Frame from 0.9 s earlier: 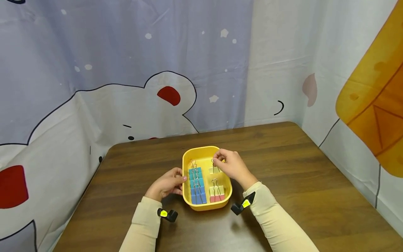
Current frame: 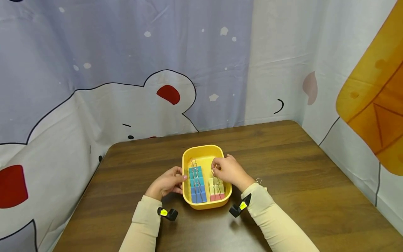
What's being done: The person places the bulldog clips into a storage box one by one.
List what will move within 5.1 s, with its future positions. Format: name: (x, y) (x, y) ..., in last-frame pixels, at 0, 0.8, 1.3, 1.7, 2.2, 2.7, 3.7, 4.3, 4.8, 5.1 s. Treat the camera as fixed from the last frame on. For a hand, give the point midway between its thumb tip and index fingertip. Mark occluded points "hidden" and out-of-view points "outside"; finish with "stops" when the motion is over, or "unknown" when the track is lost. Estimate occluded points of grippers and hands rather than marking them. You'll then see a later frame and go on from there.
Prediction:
pale yellow bulldog clip: hidden (262, 190) (262, 190) (262, 190) (262, 190) (262, 190) (260, 191) (257, 188) (249, 170) (239, 164)
right hand: (213, 169) (214, 170) (212, 170) (212, 171) (217, 157) (239, 155) (255, 179) (254, 177) (246, 160) (236, 154)

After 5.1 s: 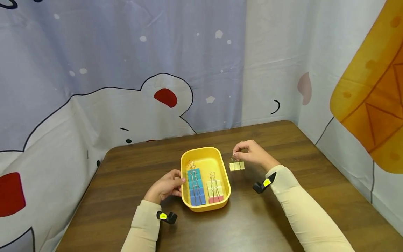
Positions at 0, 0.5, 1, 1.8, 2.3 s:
pale yellow bulldog clip: (237, 165) (219, 159) (211, 165) (212, 176) (212, 177)
right hand: (234, 155) (217, 149) (209, 155) (210, 166) (210, 167)

